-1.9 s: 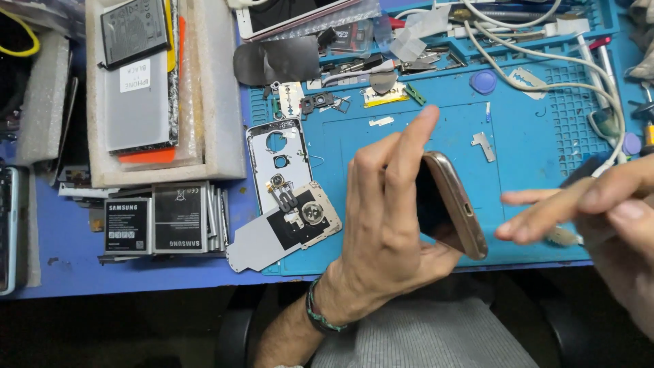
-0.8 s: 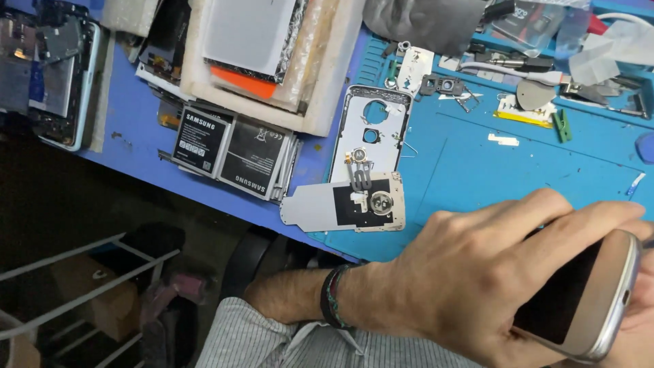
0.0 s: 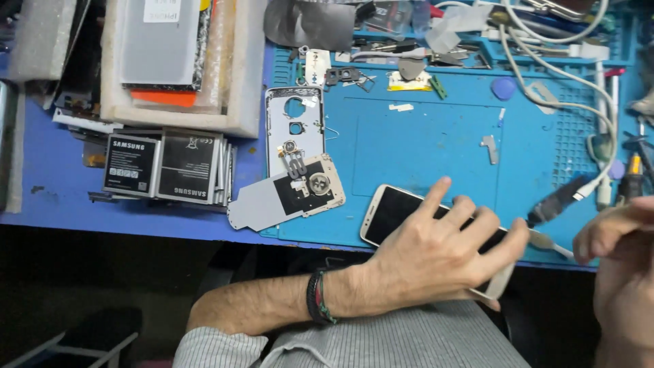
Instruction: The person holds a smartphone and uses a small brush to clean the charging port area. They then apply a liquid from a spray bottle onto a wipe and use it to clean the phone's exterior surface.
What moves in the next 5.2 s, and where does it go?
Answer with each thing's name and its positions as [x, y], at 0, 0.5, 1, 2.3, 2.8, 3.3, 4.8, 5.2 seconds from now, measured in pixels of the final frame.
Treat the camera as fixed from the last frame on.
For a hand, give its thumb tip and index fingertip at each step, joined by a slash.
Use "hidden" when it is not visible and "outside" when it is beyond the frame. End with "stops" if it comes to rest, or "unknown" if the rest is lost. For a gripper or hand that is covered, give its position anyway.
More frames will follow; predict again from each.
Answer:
gold smartphone: [434, 237] [425, 236] [427, 236] [415, 238] stops
metal scalpel: hidden [528, 215] [483, 199] hidden [438, 216] stops
small white wipe: [442, 39] [442, 39] [442, 39] [357, 154] [224, 205] [173, 199] [288, 139] [319, 117]
clear spray bottle: hidden hidden hidden hidden hidden hidden [420, 161] [397, 200]
left hand: [516, 282]/[517, 223] [479, 231]/[483, 225] [486, 294]/[491, 233] [317, 214]/[271, 181] [134, 264]/[121, 268] [86, 257]/[76, 261] [249, 199]/[250, 182] [251, 175]/[274, 151]
right hand: outside/[624, 208] [519, 209]/[517, 194] [485, 198]/[472, 179] [331, 182]/[332, 165] unknown

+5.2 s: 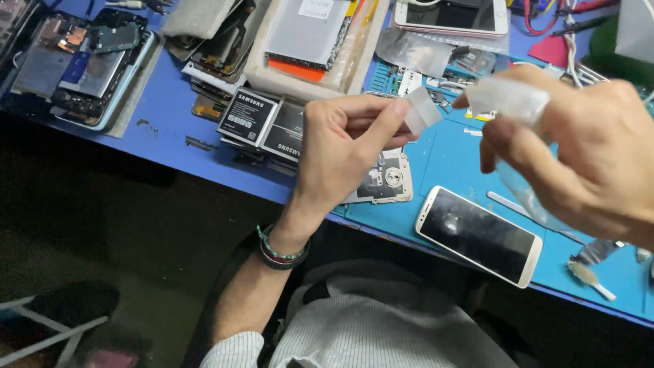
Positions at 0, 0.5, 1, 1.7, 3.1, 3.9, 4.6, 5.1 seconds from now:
small white wipe: [420, 110] [464, 127] [456, 125] [458, 124] [458, 129] [460, 112] stops
clear spray bottle: [526, 153] [525, 168] [521, 163] [515, 159] [518, 159] [560, 178] [533, 171] [541, 178]
left hand: [409, 112]/[417, 106] [457, 121]/[457, 136] [446, 120]/[447, 130] [448, 119]/[447, 134] [445, 126]/[448, 138] [450, 109]/[448, 125] stops
right hand: [494, 115]/[469, 112] [503, 165]/[500, 170] [499, 169]/[506, 148] [494, 170]/[498, 139] [502, 168]/[511, 161] [592, 66]/[492, 133] [530, 138]/[496, 169] [533, 126]/[501, 182]

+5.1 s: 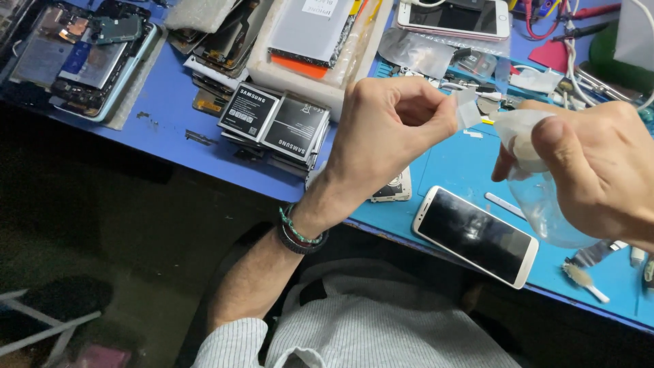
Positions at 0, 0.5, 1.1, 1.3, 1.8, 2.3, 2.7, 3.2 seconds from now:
small white wipe: [466, 108] [472, 102] [487, 92] [487, 92] [486, 88] [477, 95] stops
clear spray bottle: [542, 176] [548, 167] [566, 158] [574, 153] [579, 153] [555, 169] stops
left hand: [456, 104]/[454, 122] [462, 97]/[459, 117] [477, 85]/[472, 106] [477, 85]/[474, 102] [477, 80]/[469, 101] [469, 89]/[463, 112] [469, 93]/[462, 110] [467, 88]/[458, 107]
right hand: [536, 123]/[502, 181] [586, 122]/[504, 166] [605, 110]/[516, 146] [641, 99]/[516, 125] [641, 58]/[529, 91] [579, 75]/[509, 152] [587, 72]/[500, 124] [590, 73]/[514, 152]

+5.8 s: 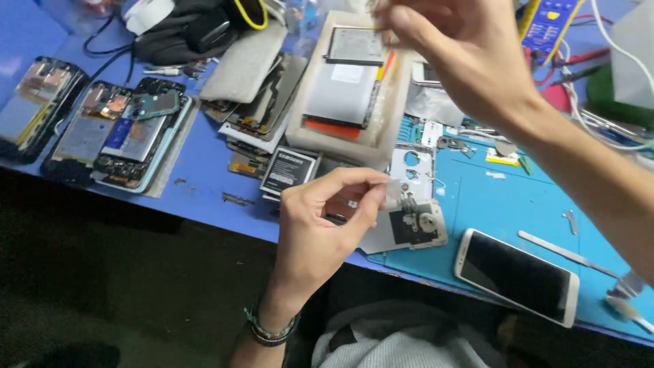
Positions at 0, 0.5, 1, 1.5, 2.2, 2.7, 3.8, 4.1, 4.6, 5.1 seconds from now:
gold smartphone: [516, 277] [516, 277] [516, 277] [511, 275] [598, 247] [596, 246] [558, 244] [564, 253] [584, 251] [581, 247]
metal scalpel: [567, 254] [567, 254] [567, 254] [567, 254] [567, 254] hidden [536, 247] [540, 257] [638, 325] [649, 284]
small white wipe: [391, 193] [577, 250] [597, 282] [615, 317] outside [648, 242] [576, 242] [584, 253] [616, 250] [612, 259]
left hand: [383, 190]/[390, 183] [572, 248]/[599, 243] [573, 256]/[593, 248] [538, 337]/[584, 265] [623, 273]/[648, 192] [630, 262]/[622, 215] [576, 255]/[563, 237] [564, 254]/[567, 244] [594, 252]/[600, 245] [589, 246]/[607, 247]

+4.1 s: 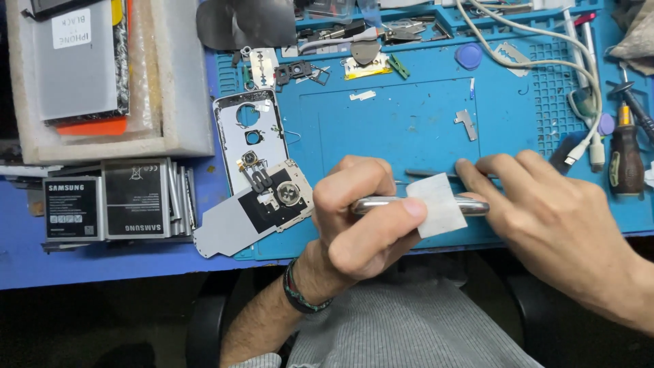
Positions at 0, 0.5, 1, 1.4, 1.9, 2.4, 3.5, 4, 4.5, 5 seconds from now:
gold smartphone: [419, 208] [431, 207] [427, 204] [433, 209] [449, 198] [469, 199] [484, 189] [473, 189] [467, 186] [469, 191]
metal scalpel: [450, 175] [577, 203] [545, 201] [541, 202] [541, 198] [552, 203] [562, 184] [553, 188] [613, 140] [651, 107]
small white wipe: [436, 205] [466, 199] [473, 204] [474, 202] [493, 190] [510, 195] [527, 186] [513, 182] [511, 184] [508, 193]
left hand: [419, 210]/[409, 203] [446, 204]/[439, 202] [439, 197]/[449, 202] [451, 213]/[431, 185] [482, 196]/[449, 146] [494, 184]/[479, 138] [499, 196]/[498, 126] [495, 194]/[486, 131] [491, 174]/[475, 132] [504, 194]/[456, 132]
right hand: [495, 183]/[469, 159] [610, 190]/[610, 200] [583, 198]/[588, 200] [570, 200]/[581, 198] [557, 193]/[537, 189] [574, 220]/[566, 197] [590, 179]/[608, 156] [572, 177]/[580, 168] [637, 136]/[572, 121] [517, 165]/[493, 153]

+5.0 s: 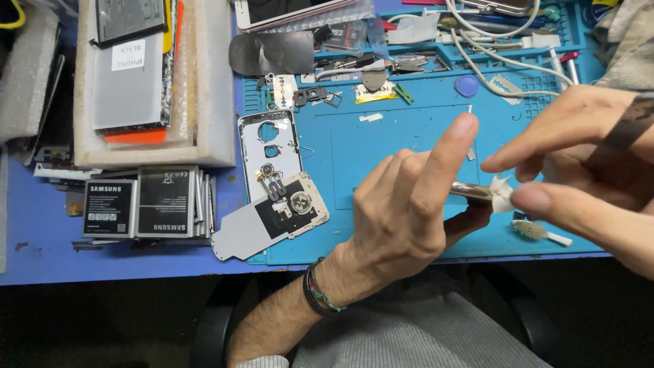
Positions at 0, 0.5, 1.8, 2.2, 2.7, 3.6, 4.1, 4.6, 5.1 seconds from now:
gold smartphone: [468, 195] [448, 190] [453, 195] [453, 196] [454, 194] [448, 193] [446, 201] [443, 192] [435, 195]
metal scalpel: [625, 128] [621, 111] hidden [571, 213] [566, 205] [554, 202] [558, 208] stops
left hand: [499, 198]/[455, 142] [476, 193]/[480, 180] [455, 183]/[488, 202] [455, 184]/[491, 203] [463, 179]/[486, 201] [473, 186]/[476, 193] [471, 193]/[480, 192] [480, 193]/[476, 185] [478, 207]/[470, 184]
right hand: [511, 174]/[490, 164] [512, 173]/[509, 175] [646, 215]/[569, 181] [602, 193]/[551, 192] [597, 206]/[595, 197] [568, 195]/[547, 180] [574, 189]/[543, 195] [560, 191]/[543, 192] [585, 195]/[554, 185]

